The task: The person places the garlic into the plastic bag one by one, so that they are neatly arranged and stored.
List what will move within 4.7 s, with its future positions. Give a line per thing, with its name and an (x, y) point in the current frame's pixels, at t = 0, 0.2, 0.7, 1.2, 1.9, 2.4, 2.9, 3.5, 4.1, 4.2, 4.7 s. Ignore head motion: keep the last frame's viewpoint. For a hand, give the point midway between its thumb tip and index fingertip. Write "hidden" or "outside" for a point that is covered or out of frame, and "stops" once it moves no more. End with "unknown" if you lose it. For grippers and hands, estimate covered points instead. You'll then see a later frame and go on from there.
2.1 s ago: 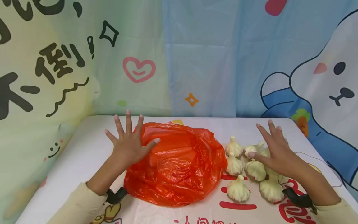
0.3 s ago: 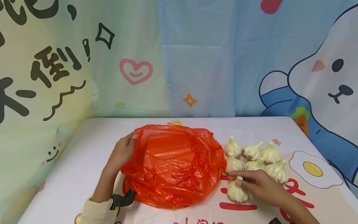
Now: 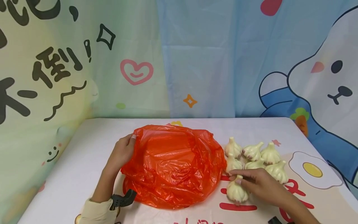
white garlic bulb: (237, 191) (235, 186) (222, 166) (201, 159) (178, 150) (169, 145) (162, 141) (159, 140) stops
right hand: (234, 175) (233, 171) (224, 152) (203, 146) (182, 138) (174, 133) (167, 132) (165, 132) (165, 133) (165, 135) (164, 138)

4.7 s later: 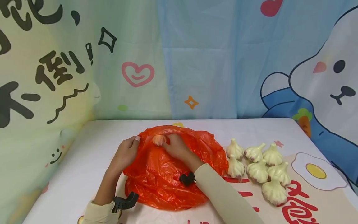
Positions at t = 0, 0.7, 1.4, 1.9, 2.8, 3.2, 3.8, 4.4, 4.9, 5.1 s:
white garlic bulb: (235, 167) (235, 167) (235, 167) (235, 167) (235, 167) (234, 169) (234, 169) (238, 161) (232, 157) (226, 156)
right hand: (165, 139) (170, 144) (193, 154) (216, 153) (236, 154) (234, 156) (235, 156) (243, 147) (239, 142) (231, 142)

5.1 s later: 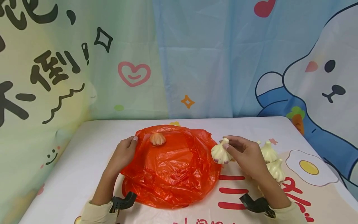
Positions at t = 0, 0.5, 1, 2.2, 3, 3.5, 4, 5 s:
white garlic bulb: (222, 153) (205, 152) (193, 152) (171, 147) (173, 138) stops
right hand: (227, 140) (212, 140) (198, 140) (177, 136) (180, 128) (180, 126) stops

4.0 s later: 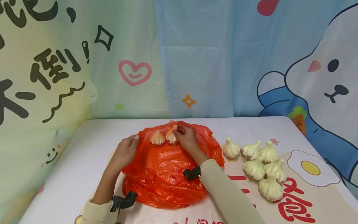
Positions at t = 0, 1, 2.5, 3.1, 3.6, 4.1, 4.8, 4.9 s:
right hand: (179, 127) (178, 125) (212, 130) (230, 130) (231, 135) (230, 138) (232, 133) (233, 132)

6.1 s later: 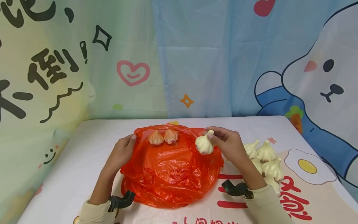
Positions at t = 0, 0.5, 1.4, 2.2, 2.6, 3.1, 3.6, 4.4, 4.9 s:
white garlic bulb: (204, 144) (189, 149) (184, 144) (183, 141) (183, 137) stops
right hand: (211, 132) (193, 137) (187, 133) (187, 131) (189, 128) (190, 125) (190, 124) (194, 132) (203, 144)

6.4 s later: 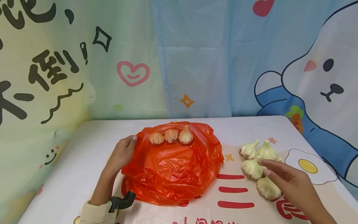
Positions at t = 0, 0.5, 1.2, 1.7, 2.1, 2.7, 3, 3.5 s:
white garlic bulb: (268, 188) (268, 188) (267, 190) (266, 190) (259, 185) (241, 176) (231, 169) (216, 159)
right hand: (264, 163) (276, 171) (267, 178) (267, 177) (260, 171) (243, 160) (235, 155) (221, 148)

